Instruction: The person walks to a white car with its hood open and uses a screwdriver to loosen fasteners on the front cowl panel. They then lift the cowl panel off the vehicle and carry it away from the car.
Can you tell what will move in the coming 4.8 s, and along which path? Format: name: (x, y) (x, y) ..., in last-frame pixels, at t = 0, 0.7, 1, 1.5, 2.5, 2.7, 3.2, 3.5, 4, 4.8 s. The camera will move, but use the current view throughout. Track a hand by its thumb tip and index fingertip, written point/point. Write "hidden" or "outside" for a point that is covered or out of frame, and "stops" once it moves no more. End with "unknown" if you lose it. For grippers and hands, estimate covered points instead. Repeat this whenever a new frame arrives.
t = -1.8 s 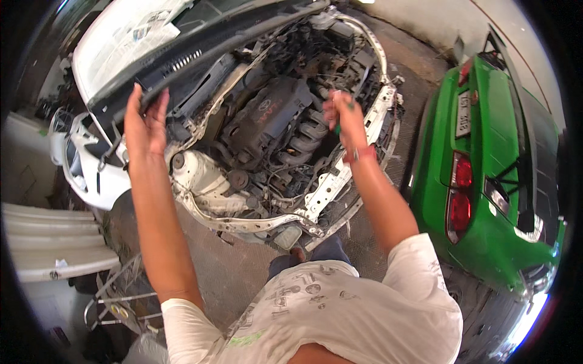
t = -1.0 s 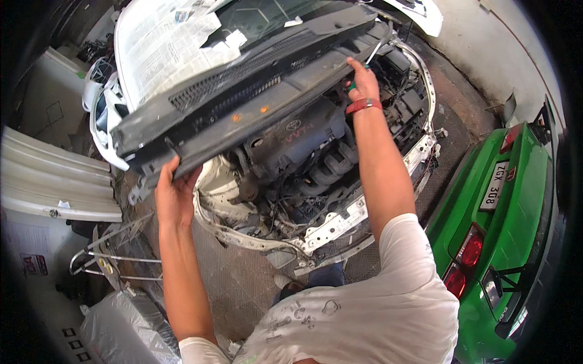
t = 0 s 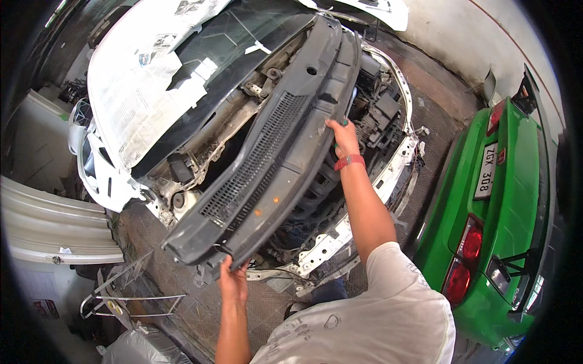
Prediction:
long black cowl panel: (290, 138) (299, 146) (306, 146) (306, 146) (306, 146) (306, 146) (306, 146) (306, 146) (316, 116) (304, 78)
green-handled screwdriver: (345, 121) (351, 136) (367, 162) (398, 310) (422, 250) (427, 241) (447, 212) (429, 169) (368, 103) (351, 78)
left hand: (227, 256)/(231, 251) (249, 263)/(250, 257) (255, 254)/(259, 249) (258, 248)/(268, 243) (364, 300)/(359, 291) (359, 294)/(353, 285) (338, 247)/(329, 237) (329, 192)/(311, 180) (293, 140)/(271, 144) (248, 81)/(228, 95)
right hand: (327, 121)/(330, 116) (335, 132)/(339, 130) (357, 159)/(354, 159) (393, 309)/(391, 311) (417, 256)/(419, 253) (422, 245)/(424, 243) (440, 208)/(437, 209) (424, 164)/(419, 160) (361, 98)/(362, 100) (343, 70)/(341, 74)

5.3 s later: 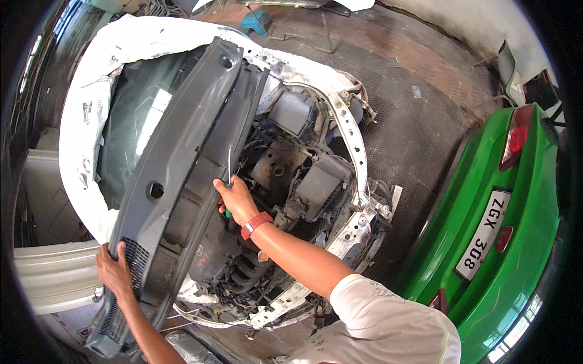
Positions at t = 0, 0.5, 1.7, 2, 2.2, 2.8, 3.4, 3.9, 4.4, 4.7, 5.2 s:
long black cowl panel: (173, 195) (204, 198) (226, 192) stops
green-handled screwdriver: (229, 183) (300, 205) (434, 235) (442, 198) (452, 183) (440, 125) (399, 60) (316, 43) (285, 51) (283, 53) (283, 55)
left hand: (118, 244)/(104, 246) (168, 246)/(155, 247) (305, 313)/(282, 307) (374, 282)/(369, 275) (382, 279)/(381, 287) (392, 220)/(396, 213) (410, 128)/(401, 132) (401, 131)/(394, 138) (411, 176)/(411, 190) (423, 161)/(426, 166) (411, 138)/(413, 148)
right hand: (216, 180)/(221, 187) (287, 201)/(287, 195) (427, 239)/(427, 235) (437, 204)/(437, 199) (447, 191)/(446, 185) (439, 131)/(434, 126) (403, 64)/(397, 61) (322, 44)/(316, 45) (287, 51)/(284, 52) (285, 53)/(282, 55) (285, 55)/(281, 57)

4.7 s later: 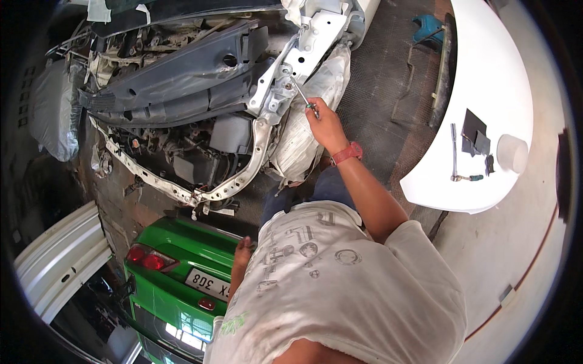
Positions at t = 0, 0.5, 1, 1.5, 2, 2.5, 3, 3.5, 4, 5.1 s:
green-handled screwdriver: (311, 105) (309, 104) (305, 104) (319, 104) (314, 101) (311, 100) (305, 103) (310, 92) (309, 102) (307, 104)
left hand: (248, 237)/(250, 237) (253, 231)/(252, 230) (241, 232)/(245, 231) (235, 232)/(235, 231) (243, 236)/(243, 234) (239, 230)/(238, 229) (236, 233)/(237, 231) (243, 235)/(244, 234) (253, 240)/(254, 240) (264, 36)/(259, 12)
right hand: (308, 110)/(310, 103) (307, 108)/(309, 101) (301, 109)/(305, 102) (318, 95)/(322, 87) (313, 106)/(316, 100) (310, 103)/(314, 98) (302, 107)/(308, 101) (307, 96)/(314, 89) (306, 106)/(310, 102) (306, 106)/(311, 104)

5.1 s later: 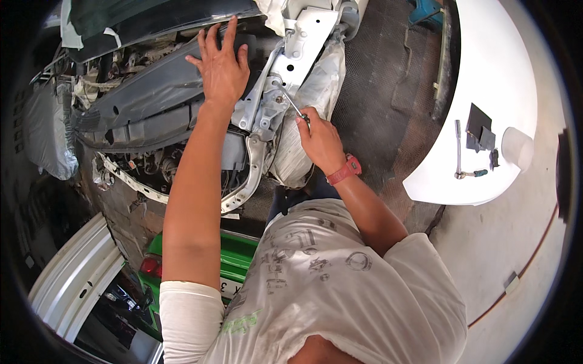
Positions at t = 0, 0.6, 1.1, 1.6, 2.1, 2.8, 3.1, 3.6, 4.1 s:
green-handled screwdriver: (302, 116) (298, 99) (311, 102) (298, 78) (363, 117) (296, 201) (207, 273) (177, 255) (166, 247)
left hand: (245, 46)/(236, 19) (242, 46)/(236, 20) (242, 46)/(234, 21) (242, 55)/(222, 27) (259, 32)/(227, 18) (177, 241)/(171, 228) (207, 277)/(209, 265) (177, 258)/(180, 251) (164, 249)/(168, 244)
right hand: (300, 119)/(305, 115) (296, 108)/(306, 100) (300, 101)/(307, 96) (295, 84)/(298, 81) (355, 116)/(357, 112) (290, 203)/(291, 186) (217, 280)/(205, 269) (159, 188)/(164, 170) (161, 97)/(182, 91)

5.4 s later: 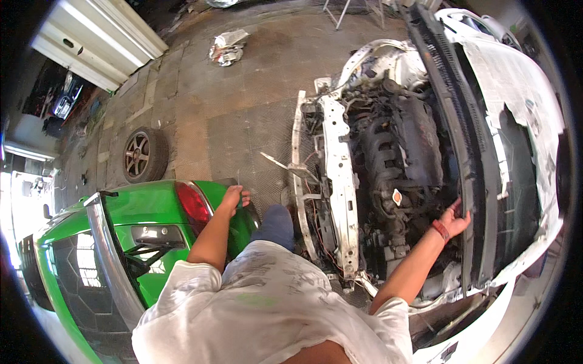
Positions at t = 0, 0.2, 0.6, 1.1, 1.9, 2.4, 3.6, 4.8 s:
long black cowl panel: (472, 164) (466, 138) (410, 91) (312, 51) (299, 15) outside outside outside
green-handled screwdriver: (239, 188) (237, 176) (228, 171) (205, 174) (196, 168) (196, 110) (289, 2) outside
left hand: (240, 187)/(243, 187) (238, 174)/(240, 176) (229, 171)/(229, 174) (205, 170)/(208, 174) (198, 165)/(200, 168) (197, 110)/(198, 112) (290, 2)/(289, 3) outside
right hand: (469, 211)/(469, 204) (469, 201)/(470, 194) (446, 146)/(455, 142) (363, 84)/(371, 80) (296, 31)/(301, 29) (315, 6)/(317, 12) outside outside

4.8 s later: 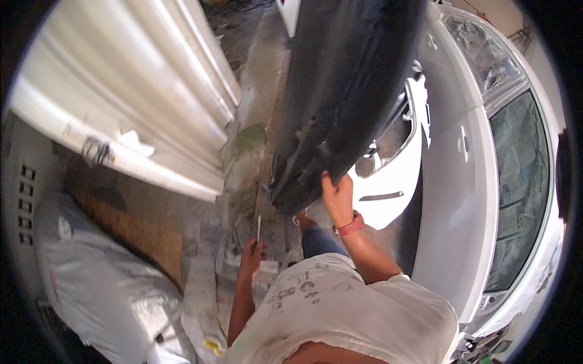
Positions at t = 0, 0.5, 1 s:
long black cowl panel: (344, 91) (311, 15) outside
left hand: (260, 243)/(261, 241) (227, 211)/(229, 211) (224, 126)/(224, 130)
right hand: (326, 174)/(327, 166) (296, 61)/(298, 59) (273, 11)/(275, 11)

